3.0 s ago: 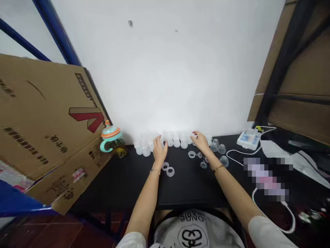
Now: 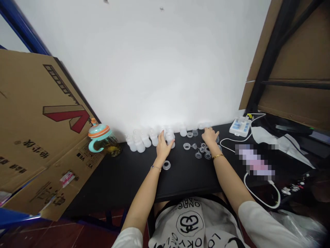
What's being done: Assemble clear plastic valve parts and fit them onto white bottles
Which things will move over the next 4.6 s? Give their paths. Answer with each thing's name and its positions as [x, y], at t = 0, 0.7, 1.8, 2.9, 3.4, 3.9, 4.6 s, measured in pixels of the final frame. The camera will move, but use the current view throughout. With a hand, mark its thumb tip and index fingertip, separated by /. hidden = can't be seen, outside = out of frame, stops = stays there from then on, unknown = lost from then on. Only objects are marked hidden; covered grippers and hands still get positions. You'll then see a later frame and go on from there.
translucent screw ring: [187, 146] [187, 146] [187, 146] [188, 146] [189, 141] [183, 140] [182, 142]
clear dome cap: hidden hidden [180, 145] [186, 148] [186, 150] [186, 146] [186, 146]
clear silicone valve teat: [194, 146] [194, 146] [194, 146] [194, 146] [194, 146] [194, 146] [189, 141]
left hand: [173, 140]/[163, 130] [173, 138]/[166, 130] [181, 148]/[180, 141] [182, 149]/[183, 143] [181, 149]/[183, 142] [182, 148]/[182, 136] [182, 146]/[182, 143]
right hand: [206, 134]/[204, 131] [198, 129]/[199, 126] [187, 141]/[190, 142] [189, 146]/[190, 146] [193, 140]/[191, 141] [187, 138]/[185, 139] [184, 135]/[185, 136]

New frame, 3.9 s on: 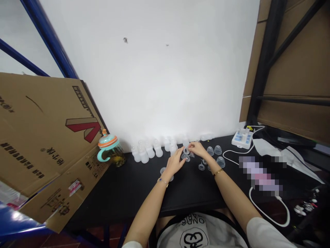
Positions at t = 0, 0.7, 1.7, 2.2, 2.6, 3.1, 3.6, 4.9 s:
clear silicone valve teat: [192, 155] [191, 151] [192, 146] [192, 145] [191, 144] [191, 145] [191, 144] [188, 145]
left hand: [185, 159]/[185, 147] [185, 157]/[185, 154] [186, 159]/[185, 157] [185, 158]/[184, 156] [184, 159]/[184, 150] stops
right hand: [189, 149]/[188, 150] [186, 145]/[188, 146] [193, 141]/[192, 141] [192, 141]/[192, 142] [191, 141]/[191, 141] [190, 142]/[190, 141] stops

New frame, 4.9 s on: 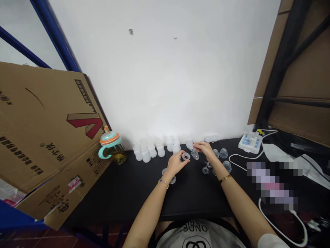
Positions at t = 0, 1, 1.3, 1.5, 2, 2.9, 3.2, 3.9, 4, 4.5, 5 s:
translucent screw ring: [186, 156] [183, 153] [183, 150] [182, 151] [182, 150] [181, 150] [182, 152] stops
left hand: [189, 160]/[186, 153] [181, 149]/[184, 153] [180, 150]/[182, 153] [179, 150]/[183, 151] [179, 149]/[183, 150] [183, 153]/[182, 147] [185, 157]/[183, 147] [186, 157]/[185, 148] [186, 156]/[185, 149] [185, 152]/[187, 150] [187, 156]/[186, 150]

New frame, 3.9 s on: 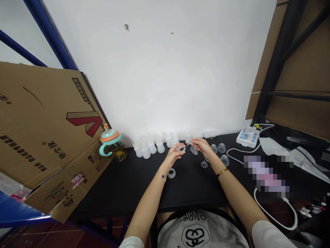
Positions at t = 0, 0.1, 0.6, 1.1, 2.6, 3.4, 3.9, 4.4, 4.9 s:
clear silicone valve teat: [192, 143] [192, 143] [192, 145] [192, 144] [185, 150] stops
right hand: [190, 141]/[191, 141] [190, 141]/[192, 141] [192, 143]/[193, 144] [192, 142]/[192, 142] [185, 148]/[186, 149] [184, 149]/[187, 149] stops

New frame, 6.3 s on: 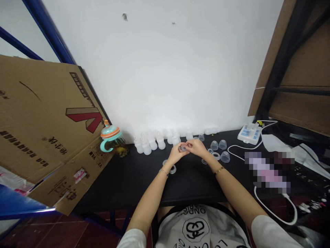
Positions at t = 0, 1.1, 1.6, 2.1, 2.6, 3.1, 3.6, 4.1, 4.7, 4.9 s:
left hand: [190, 152]/[188, 146] [189, 153]/[187, 145] [189, 151]/[186, 143] [187, 151]/[187, 142] [186, 146]/[185, 141] stops

